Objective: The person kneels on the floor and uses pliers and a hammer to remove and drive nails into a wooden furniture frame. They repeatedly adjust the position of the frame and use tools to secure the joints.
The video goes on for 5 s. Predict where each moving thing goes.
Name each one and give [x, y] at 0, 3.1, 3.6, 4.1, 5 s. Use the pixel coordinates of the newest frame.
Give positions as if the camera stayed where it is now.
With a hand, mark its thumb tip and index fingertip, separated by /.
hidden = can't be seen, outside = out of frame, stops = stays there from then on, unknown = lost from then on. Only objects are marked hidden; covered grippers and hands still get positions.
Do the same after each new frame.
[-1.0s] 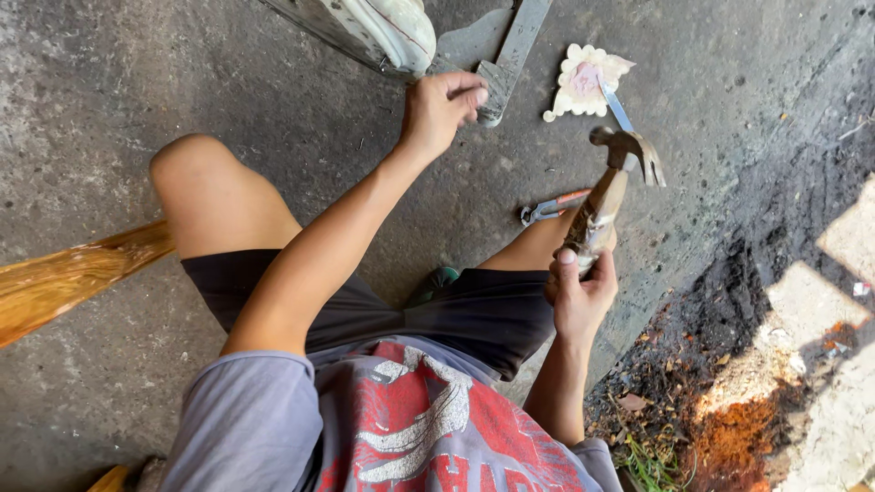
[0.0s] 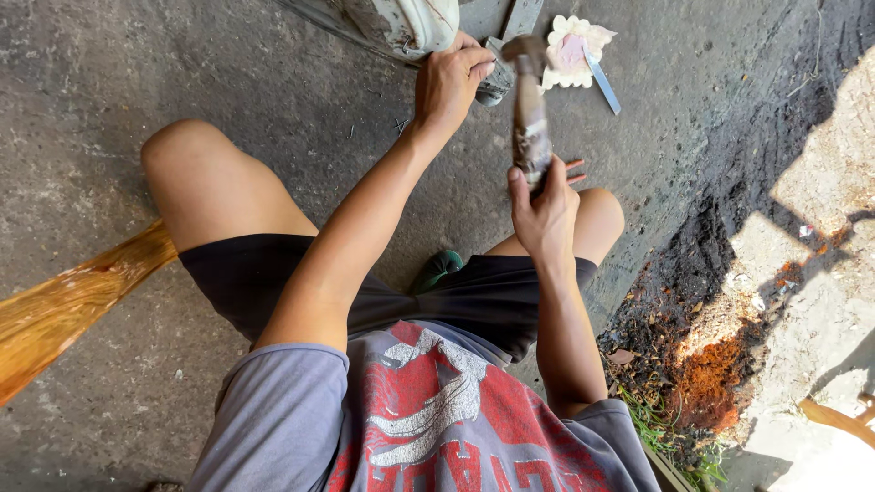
claw hammer with wooden handle: [529, 112] [480, 166] stops
pincer pliers with orange handles: [571, 172] hidden hidden [533, 39] [575, 25]

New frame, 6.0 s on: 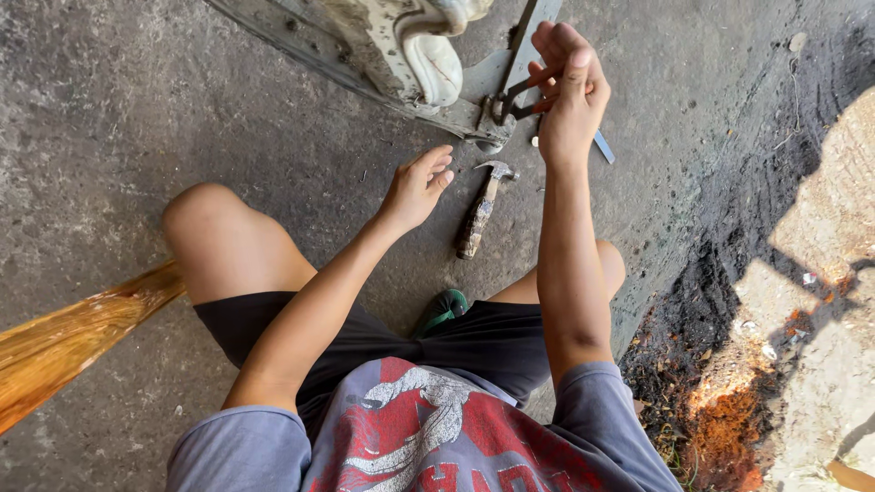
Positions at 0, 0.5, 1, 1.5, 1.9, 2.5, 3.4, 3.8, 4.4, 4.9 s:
pincer pliers with orange handles: [528, 93] [540, 101] [543, 99] [533, 103] [539, 101] [539, 87] [668, 157] [577, 194] [569, 209] [569, 209]
small metal nail: hidden hidden hidden hidden hidden hidden hidden [405, 188] [371, 122] [353, 35]
left hand: [451, 173]/[449, 147] [433, 179]/[437, 157] [421, 182]/[430, 161] [421, 181]/[427, 159] [425, 181]/[431, 160] [439, 176]/[443, 155] [424, 213]/[434, 209] [401, 193]/[404, 189] [365, 128]/[362, 116] [346, 52]/[339, 31]
right hand: [589, 55]/[564, 25] [583, 71]/[577, 34] [575, 70]/[564, 34] [545, 69]/[532, 39] [536, 72]/[523, 40] [537, 1]/[513, 21] [772, 152]/[718, 138] [597, 229]/[571, 233] [521, 273]/[512, 276] [507, 281]/[505, 278]

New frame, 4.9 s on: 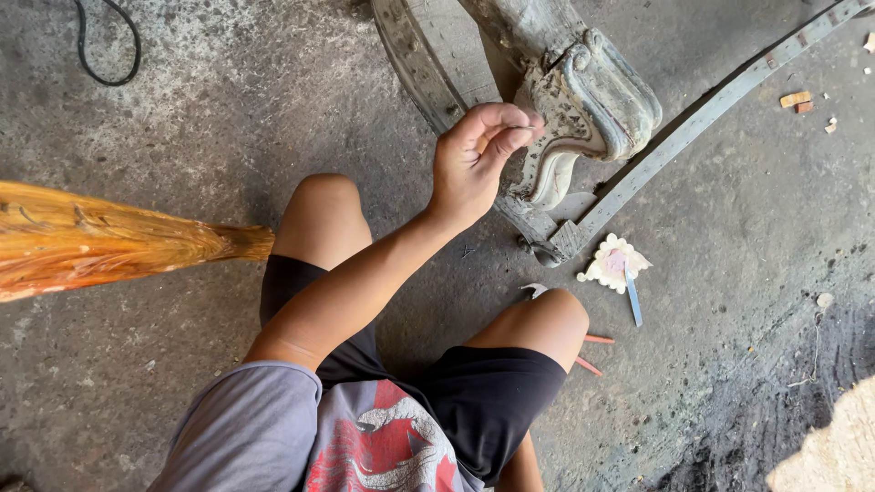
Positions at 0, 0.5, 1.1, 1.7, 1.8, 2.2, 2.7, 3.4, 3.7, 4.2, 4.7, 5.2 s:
claw hammer with wooden handle: [532, 291] [627, 362] [741, 397] outside outside outside outside outside outside outside outside outside
small metal nail: [532, 128] hidden hidden hidden hidden hidden hidden [531, 195] [522, 170] [531, 158] [544, 157] [548, 160]
left hand: [521, 136]/[524, 122] [462, 150]/[467, 139] [477, 151]/[473, 153] [484, 159]/[486, 167] [487, 159]/[492, 168] [475, 146]/[482, 157] [557, 188]/[559, 182] [531, 189]/[524, 190] [538, 173]/[496, 193] [551, 164]/[503, 178] [567, 163]/[521, 172] [569, 165]/[518, 176]
right hand: [510, 383]/[508, 380] [601, 376]/[610, 375] [704, 481]/[696, 462] outside outside unknown

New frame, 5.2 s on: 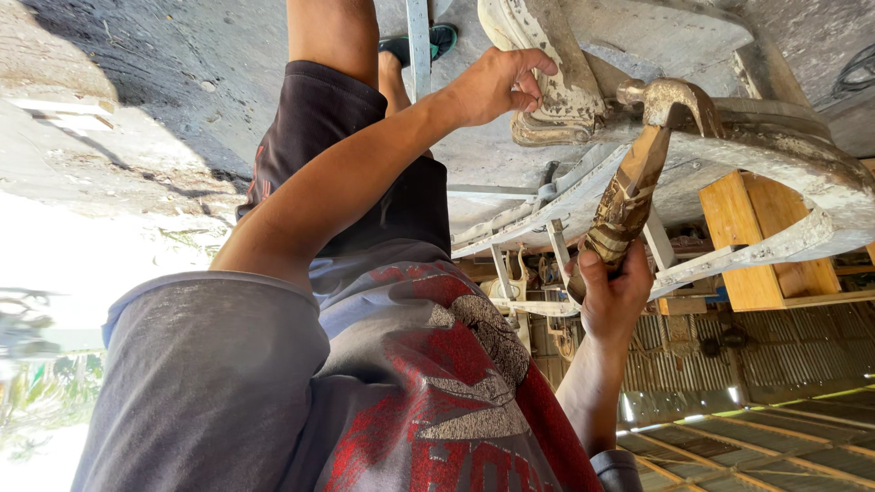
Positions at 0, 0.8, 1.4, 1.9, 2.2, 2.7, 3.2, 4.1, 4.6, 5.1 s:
claw hammer with wooden handle: [630, 184] [609, 158] [586, 150] [584, 148] [597, 135] [586, 146] [583, 150] [595, 156] [587, 143] [593, 139]
left hand: [531, 101]/[552, 65] [532, 108]/[554, 66] [531, 106]/[557, 51] [530, 106]/[557, 50] [533, 102]/[559, 44] [534, 107]/[562, 50] [534, 104]/[564, 45] [505, 111]/[535, 127] [517, 111]/[534, 130] [515, 111]/[535, 129]
right hand: [588, 253]/[598, 230] [577, 224]/[603, 206] [572, 206]/[594, 193] [574, 203]/[594, 200] [579, 202]/[602, 196] [570, 210]/[592, 197] [571, 209]/[592, 202] [572, 221]/[604, 215] [570, 202]/[602, 201] [590, 196]/[616, 195]

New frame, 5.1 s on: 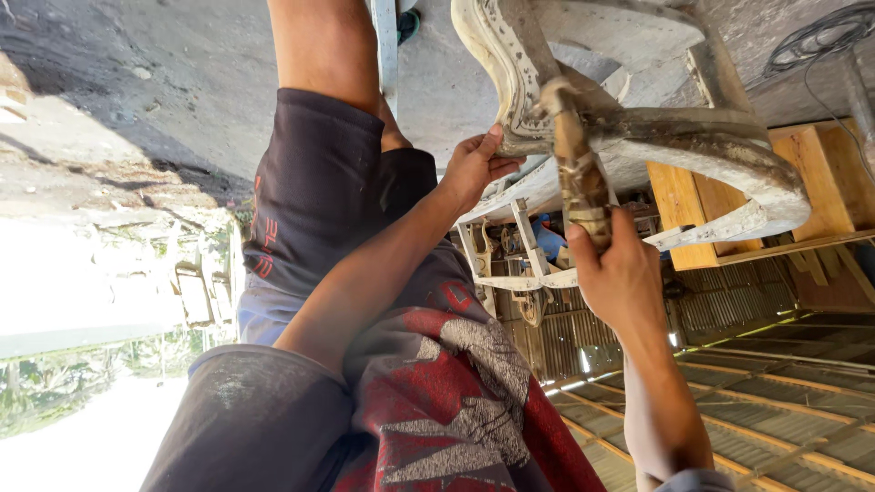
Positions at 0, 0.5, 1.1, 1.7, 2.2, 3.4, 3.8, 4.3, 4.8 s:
claw hammer with wooden handle: [578, 171] [618, 138] [653, 139] [668, 151] [606, 167] [581, 171] [629, 157] [576, 172] [636, 136]
right hand: [577, 225]/[598, 220] [588, 224]/[613, 218] [599, 222]/[621, 214] [596, 227]/[619, 215] [591, 223]/[614, 216] [592, 225]/[622, 219] [603, 224]/[632, 215] [595, 224]/[628, 211] [623, 218]/[656, 208]

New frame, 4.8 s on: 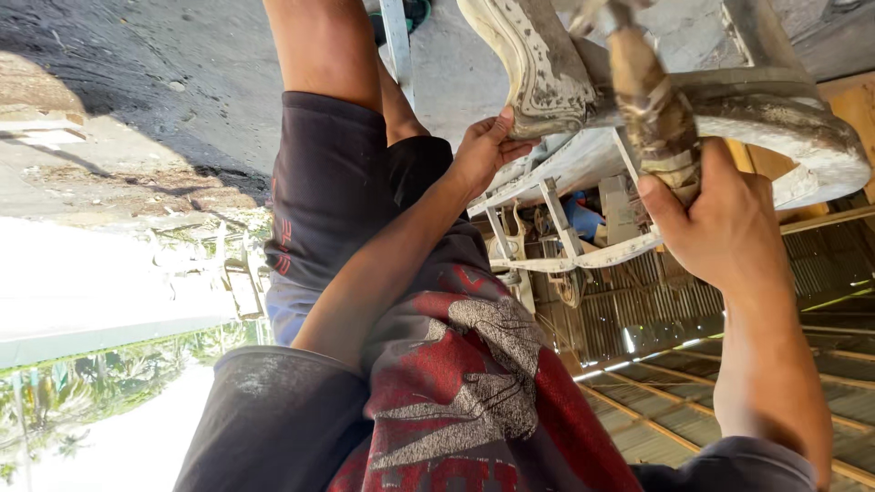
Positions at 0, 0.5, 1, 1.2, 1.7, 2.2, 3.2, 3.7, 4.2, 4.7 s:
claw hammer with wooden handle: [647, 98] [586, 133] [661, 81] [602, 122] [671, 171] [563, 252] [566, 240] [448, 270] [241, 213] outside
left hand: [507, 106]/[527, 118] [508, 104]/[526, 118] [505, 99]/[525, 115] [507, 100]/[526, 115] [502, 81]/[521, 112] [525, 110]/[516, 119] [532, 147]/[564, 79] [541, 141]/[577, 98] [526, 58]/[520, 35] outside
right hand: [634, 188]/[672, 175] [614, 192]/[653, 179] [653, 170]/[691, 151] [631, 180]/[670, 173] [653, 248]/[647, 221] [544, 292]/[533, 274] [547, 270]/[526, 255] [430, 294]/[419, 281] [225, 249]/[193, 239] outside

